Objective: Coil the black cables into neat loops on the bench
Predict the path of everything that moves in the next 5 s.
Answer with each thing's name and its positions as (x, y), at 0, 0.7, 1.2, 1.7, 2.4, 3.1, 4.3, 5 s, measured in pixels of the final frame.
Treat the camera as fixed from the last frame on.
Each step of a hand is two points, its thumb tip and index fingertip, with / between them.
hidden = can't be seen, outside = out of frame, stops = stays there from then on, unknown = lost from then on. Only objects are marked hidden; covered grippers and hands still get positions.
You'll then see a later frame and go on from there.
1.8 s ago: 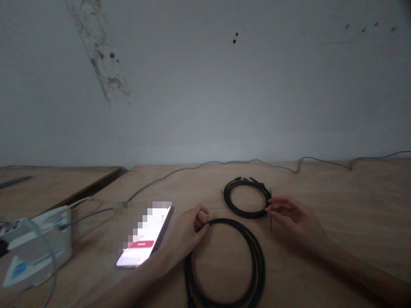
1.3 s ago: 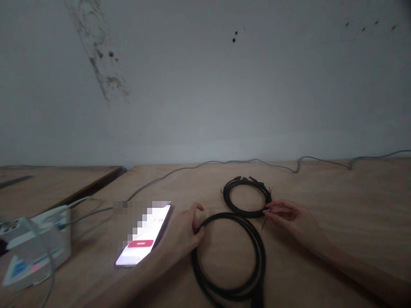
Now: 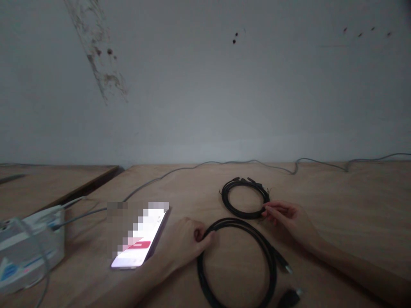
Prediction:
large black coiled cable: (237, 266) (237, 267) (238, 274) (240, 275) (242, 269) (242, 272) stops
thin black twist tie: (263, 217) (252, 217) (244, 217) (243, 219) (243, 225) (244, 232) (242, 232) hidden
left hand: (213, 234)/(196, 246) (211, 237)/(202, 239) (214, 243)/(203, 243) (212, 244)/(203, 245) (211, 238)/(203, 242) (214, 240)/(206, 243) stops
right hand: (267, 207)/(263, 207) (250, 202)/(246, 204) (246, 207)/(243, 206) (245, 210)/(242, 211) unknown

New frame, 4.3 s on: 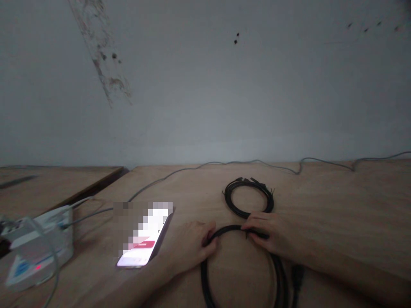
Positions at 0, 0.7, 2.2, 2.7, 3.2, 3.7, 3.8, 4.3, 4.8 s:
right hand: (252, 233)/(243, 233) (253, 232)/(247, 237) (249, 229)/(238, 210) (247, 227)/(246, 225) (248, 233)/(248, 228) (247, 231)/(247, 231) (248, 230)/(248, 232) (248, 233)/(250, 239) (249, 232)/(247, 237)

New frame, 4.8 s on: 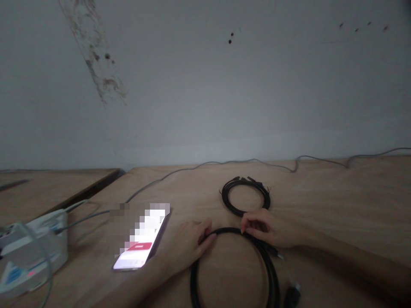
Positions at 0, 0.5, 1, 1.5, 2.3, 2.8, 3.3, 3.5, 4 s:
right hand: (246, 231)/(244, 235) (249, 229)/(248, 239) (246, 234)/(247, 240) (247, 230)/(243, 228) (252, 227)/(248, 233) (254, 225)/(247, 228) (243, 226)/(252, 233) (244, 227)/(250, 233) (248, 230)/(245, 234)

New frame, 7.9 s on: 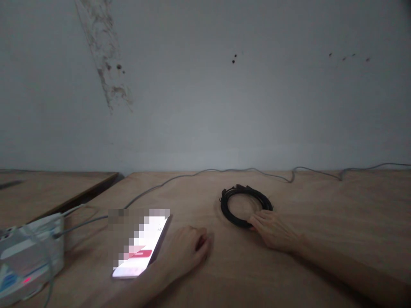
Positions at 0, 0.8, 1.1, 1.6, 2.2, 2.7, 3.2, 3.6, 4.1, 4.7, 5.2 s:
large black coiled cable: (247, 208) (246, 208) (246, 208) (246, 207) (246, 206) (247, 206) (238, 220) (234, 244) (237, 250) (251, 279) (246, 275)
left hand: (210, 238)/(200, 250) (210, 238)/(200, 249) (209, 254)/(200, 260) (205, 256)/(201, 257) (210, 255)/(204, 256) (210, 249)/(202, 254) (197, 216)/(192, 230) (203, 220)/(198, 229) (203, 220)/(205, 223) (218, 242)/(211, 240) (219, 256)/(211, 251)
right hand: (252, 226)/(250, 227) (251, 230)/(241, 222) (251, 229)/(242, 221) (251, 227)/(242, 221) (250, 226)/(247, 224) (254, 220)/(251, 224) (259, 250)/(247, 251) (250, 279)/(248, 278) (257, 232)/(253, 219) (251, 238)/(248, 234) (254, 237)/(247, 232)

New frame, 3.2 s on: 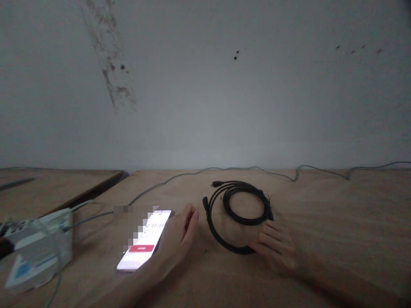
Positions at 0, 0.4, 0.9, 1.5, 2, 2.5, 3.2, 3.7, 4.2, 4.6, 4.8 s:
large black coiled cable: (239, 218) (234, 241) (238, 248) (251, 276) (247, 273) stops
left hand: (198, 214)/(193, 227) (204, 217)/(199, 226) (204, 218)/(206, 221) (219, 239)/(212, 237) (220, 253)/(212, 248) (216, 253)/(212, 249) (215, 253)/(215, 246) stops
right hand: (260, 248)/(248, 249) (250, 276)/(248, 275) (258, 230)/(254, 217) (252, 236)/(250, 232) (255, 235)/(248, 230) (253, 228)/(245, 226) (250, 229)/(248, 231) (250, 224)/(251, 230) (258, 229)/(246, 228) (255, 231)/(247, 229) (254, 231)/(249, 231)

